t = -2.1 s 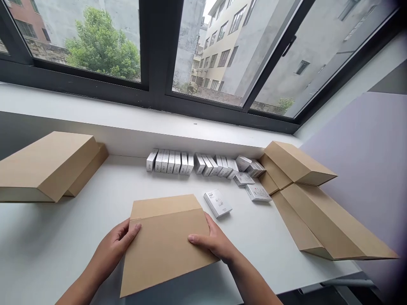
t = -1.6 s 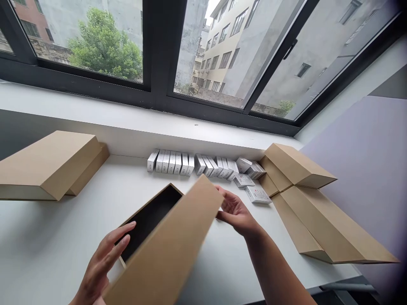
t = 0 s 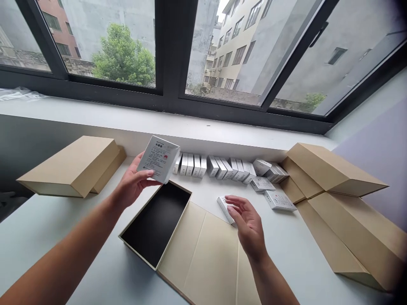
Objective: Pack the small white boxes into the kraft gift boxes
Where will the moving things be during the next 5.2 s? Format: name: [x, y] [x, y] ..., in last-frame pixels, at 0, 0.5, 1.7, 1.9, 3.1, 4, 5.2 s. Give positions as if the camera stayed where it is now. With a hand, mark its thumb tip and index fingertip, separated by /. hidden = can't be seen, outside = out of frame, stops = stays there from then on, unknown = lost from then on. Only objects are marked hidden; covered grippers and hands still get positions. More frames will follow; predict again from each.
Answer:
pair of small white boxes: [159, 159] [177, 201] [167, 207] [168, 211] [151, 249] stops
pair of small white boxes: [181, 164] [181, 164] [181, 164] [181, 164] [181, 164] [163, 155] [173, 178]
left hand: [155, 171]/[152, 152] [175, 237]/[169, 216] [171, 220]/[167, 198] [172, 224]/[169, 199] [167, 184]/[162, 172] [161, 157]/[152, 145] [156, 188]/[159, 176]
right hand: [229, 205]/[227, 200] [159, 230]/[161, 196] [167, 201]/[175, 190] [159, 209]/[174, 186] [159, 227]/[156, 226] [216, 205]/[211, 202] [206, 195]/[206, 173]

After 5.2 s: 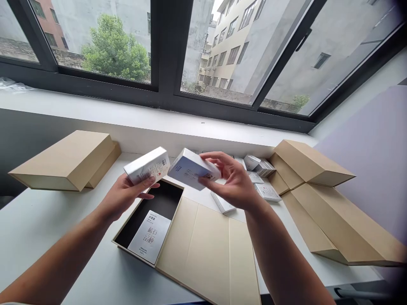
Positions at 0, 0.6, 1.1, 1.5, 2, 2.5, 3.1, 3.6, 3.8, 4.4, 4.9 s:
pair of small white boxes: [170, 168] [173, 190] [170, 192] [168, 187] [165, 185] [165, 193] [168, 198] [166, 199] [165, 200] [168, 197] [169, 197]
left hand: [155, 178]/[156, 168] [153, 198]/[158, 196] [149, 190]/[153, 189] [163, 189]/[158, 169] [172, 188]/[170, 184] [170, 187]/[168, 184] [166, 192]/[169, 186] [167, 200]/[166, 182] [157, 201]/[164, 185] [160, 207]/[172, 186] [152, 208]/[169, 172]
right hand: [201, 182]/[201, 162] [190, 168]/[185, 162] [169, 204]/[176, 182] [164, 211]/[173, 181] [156, 222]/[169, 181] [171, 197]/[182, 181] [175, 196]/[175, 183] [168, 203]/[166, 187] [178, 204]/[176, 187] [194, 214]/[191, 203] [195, 215]/[191, 203]

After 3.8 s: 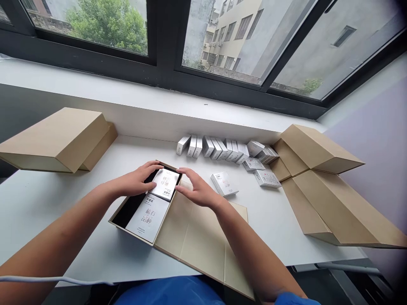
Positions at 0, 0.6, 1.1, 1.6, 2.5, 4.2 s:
left hand: [155, 184]/[163, 168] [158, 191]/[171, 170] [151, 191]/[168, 155] [150, 185]/[169, 168] [154, 189]/[166, 167] [158, 192]/[164, 168]
right hand: [177, 188]/[176, 171] [193, 198]/[191, 187] [194, 198]/[191, 187] [194, 199]/[191, 188] [193, 199]/[190, 188] [229, 227]/[227, 226]

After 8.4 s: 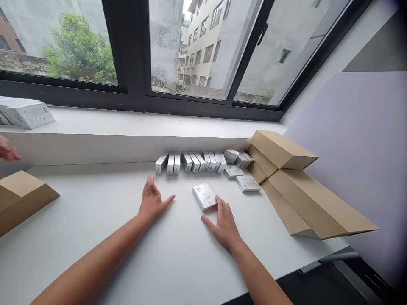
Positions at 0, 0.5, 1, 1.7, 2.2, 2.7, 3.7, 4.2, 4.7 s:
pair of small white boxes: [166, 164] [163, 161] [166, 162] [155, 191] [140, 188] [151, 191] [159, 193] [161, 201] [150, 205]
kraft gift box: [320, 202] [320, 202] [320, 202] [320, 202] [320, 202] [320, 202] [320, 202] [320, 202] [309, 199]
left hand: [172, 195]/[154, 176] [175, 167]/[153, 157] [163, 164]/[160, 163] [159, 206]/[151, 191] [142, 191]/[125, 185] [154, 201]/[137, 194] [165, 203]/[153, 182] [150, 216]/[156, 189] [136, 218]/[146, 195]
right hand: [203, 215]/[214, 195] [206, 216]/[208, 198] [207, 217]/[208, 198] [207, 217]/[210, 199] [206, 216]/[208, 200] [206, 216]/[207, 203] [207, 217]/[207, 203] [299, 213]/[301, 207] [317, 209]/[332, 196]

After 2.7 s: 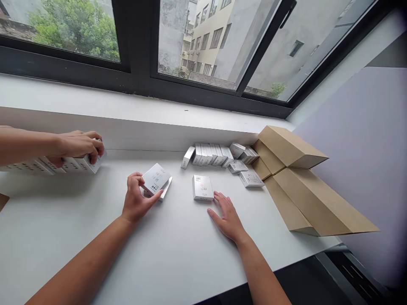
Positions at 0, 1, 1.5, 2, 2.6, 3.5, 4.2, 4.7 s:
pair of small white boxes: [156, 180] [163, 183] [165, 192] [153, 194] [125, 179] [114, 185] [117, 184] [88, 180]
kraft gift box: [319, 200] [319, 200] [319, 200] [315, 198] [198, 249] [170, 245] [177, 237] [174, 239]
left hand: [159, 191]/[141, 184] [169, 193]/[156, 172] [155, 206]/[160, 178] [140, 207]/[149, 185] [130, 185]/[117, 165] [140, 228]/[133, 218] [121, 191]/[103, 176] [93, 186]/[75, 173]
right hand: [210, 209]/[211, 195] [211, 209]/[211, 196] [310, 212]/[311, 206] [322, 207]/[337, 196] [247, 304]/[227, 231] [198, 239]/[191, 212] [228, 195]/[227, 196] [237, 155]/[236, 155]

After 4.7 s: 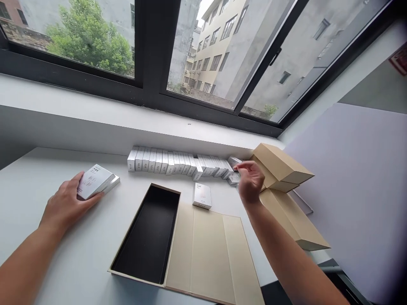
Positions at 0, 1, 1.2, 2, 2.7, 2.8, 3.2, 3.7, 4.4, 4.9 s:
pair of small white boxes: [97, 182] [82, 177] [77, 178] [81, 177] [83, 177] [82, 178] [78, 182] stops
small white box: [132, 158] [117, 161] [106, 170] [151, 210] [160, 189] [163, 190] [152, 188] [169, 173] [169, 188] [162, 202]
small white box: [139, 158] [120, 168] [114, 181] [162, 218] [161, 204] [162, 207] [152, 204] [141, 197] [129, 210] [135, 214]
left hand: [102, 188]/[85, 174] [93, 185]/[58, 170] [90, 184]/[54, 170] [93, 186]/[56, 172] [95, 185]/[62, 176] unknown
right hand: [237, 167]/[235, 168] [131, 174]/[128, 164] [137, 170]/[120, 167] [168, 196]/[164, 195] [170, 203]/[175, 190] [171, 202]/[179, 190] [158, 205]/[168, 192] [169, 201]/[171, 168] [167, 217]/[173, 180] [161, 234]/[164, 187]

